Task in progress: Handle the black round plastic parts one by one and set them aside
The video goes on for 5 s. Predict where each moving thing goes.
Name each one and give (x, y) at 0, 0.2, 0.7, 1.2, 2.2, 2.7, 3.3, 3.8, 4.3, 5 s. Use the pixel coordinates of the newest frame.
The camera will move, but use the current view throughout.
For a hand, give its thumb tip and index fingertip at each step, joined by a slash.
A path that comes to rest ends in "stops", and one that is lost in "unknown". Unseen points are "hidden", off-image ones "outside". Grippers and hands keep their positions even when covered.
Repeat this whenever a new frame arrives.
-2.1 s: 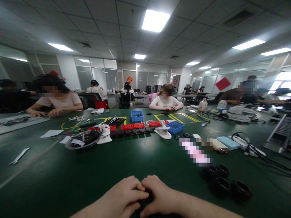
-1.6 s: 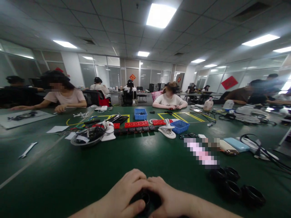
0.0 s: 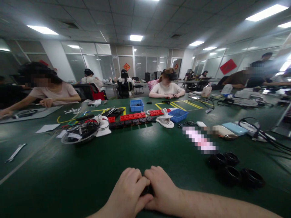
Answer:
black round plastic housing: (145, 190) (145, 190) (145, 186) (144, 191) (146, 199) (146, 197) (150, 199) (148, 199) (153, 202) (155, 204)
left hand: (147, 193)/(148, 186) (153, 200)/(151, 180) (142, 191)/(151, 182) (142, 201)/(155, 187) (142, 207)/(159, 194) (150, 209)/(144, 196) (144, 203)/(160, 202) (148, 205)/(155, 199) (153, 209)/(158, 200) (149, 213)/(171, 212)
right hand: (142, 205)/(147, 188) (141, 208)/(142, 183) (144, 204)/(146, 185) (147, 211)/(139, 181) outside/(141, 194) outside/(148, 194) outside/(149, 198) outside/(151, 195) outside/(155, 198) outside/(148, 202)

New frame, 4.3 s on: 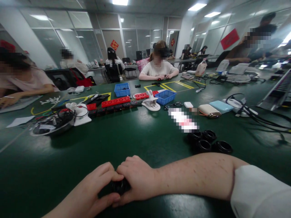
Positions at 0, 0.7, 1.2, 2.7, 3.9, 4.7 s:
black round plastic housing: (117, 186) (116, 189) (114, 180) (114, 182) (110, 180) (109, 182)
black plastic ring: hidden hidden hidden hidden (222, 176) (137, 185)
left hand: (115, 193)/(122, 183) (101, 201)/(123, 198) (117, 186)/(117, 174) (102, 186)/(120, 183) (112, 184)/(118, 172) (111, 186)/(117, 173)
right hand: (112, 210)/(122, 181) (120, 206)/(114, 185) (108, 200)/(118, 175) (119, 191)/(117, 178) (232, 181)/(226, 188) (140, 197)/(129, 182)

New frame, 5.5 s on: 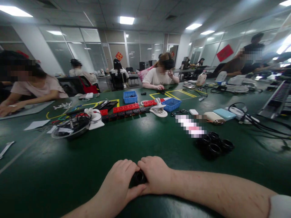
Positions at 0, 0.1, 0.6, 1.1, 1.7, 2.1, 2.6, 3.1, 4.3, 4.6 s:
black round plastic housing: (139, 177) (139, 178) (143, 182) (138, 180) (140, 178) (142, 180) (137, 178) (140, 184) (138, 181) (136, 177)
left hand: (141, 185)/(138, 176) (142, 187)/(139, 172) (135, 187)/(150, 181) (140, 185)/(140, 172) (137, 182)/(143, 174) (133, 183)/(149, 177) (138, 188)/(137, 176) (132, 184)/(151, 187) (134, 185)/(142, 178) (139, 183)/(134, 177)
right hand: (136, 197)/(139, 173) (138, 200)/(135, 172) (144, 195)/(140, 183) (138, 205)/(132, 173) (138, 197)/(141, 174) (146, 192)/(138, 177) (138, 200)/(140, 175) (144, 192)/(139, 180) (139, 196)/(139, 178) (136, 201)/(139, 174)

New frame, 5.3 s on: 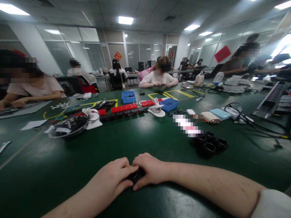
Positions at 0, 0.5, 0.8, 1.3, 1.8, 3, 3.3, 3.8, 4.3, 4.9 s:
left hand: (129, 179)/(139, 171) (131, 179)/(136, 169) (126, 177)/(140, 176) (136, 179)/(130, 169) (126, 180)/(139, 175) (129, 177)/(140, 172) (133, 177)/(135, 169) (128, 180)/(142, 177) (134, 179)/(132, 175) (128, 180)/(138, 175)

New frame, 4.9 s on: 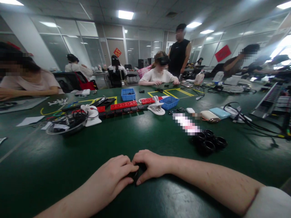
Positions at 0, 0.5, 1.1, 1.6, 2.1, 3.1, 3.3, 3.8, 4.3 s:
left hand: (128, 177)/(139, 172) (132, 176)/(136, 169) (134, 175)/(131, 171) (129, 175)/(142, 168) (135, 174)/(135, 167) (133, 174)/(136, 164) (132, 175)/(138, 165) (129, 176)/(142, 169) (131, 175)/(142, 165)
right hand: (138, 185)/(133, 171) (134, 188)/(131, 166) (133, 187)/(136, 169) (141, 184)/(133, 168) (133, 186)/(137, 166) (133, 182)/(136, 167) (133, 187)/(135, 167) (138, 185)/(137, 169) (138, 188)/(136, 171)

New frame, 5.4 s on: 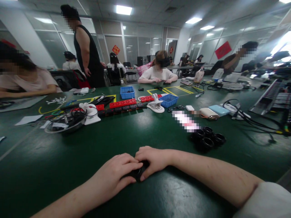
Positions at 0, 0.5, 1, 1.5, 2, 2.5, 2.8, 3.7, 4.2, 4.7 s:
black round plastic housing: (138, 172) (134, 170) (136, 173) (134, 172) (136, 174) (134, 170) (135, 172) (135, 170) (132, 167) (133, 170)
left hand: (131, 176)/(144, 167) (132, 175)/(138, 165) (130, 178)/(144, 169) (133, 178)/(139, 167) (130, 181)/(143, 169) (132, 176)/(137, 165) (129, 176)/(139, 165) (130, 175)/(137, 164) (130, 174)/(137, 164) (129, 176)/(139, 165)
right hand: (141, 183)/(138, 170) (136, 185)/(137, 166) (140, 184)/(139, 171) (135, 188)/(137, 168) (142, 184)/(137, 171) (131, 189)/(138, 169) (137, 189)/(132, 166) (133, 187)/(136, 167) (135, 180)/(138, 166) (136, 184)/(130, 162)

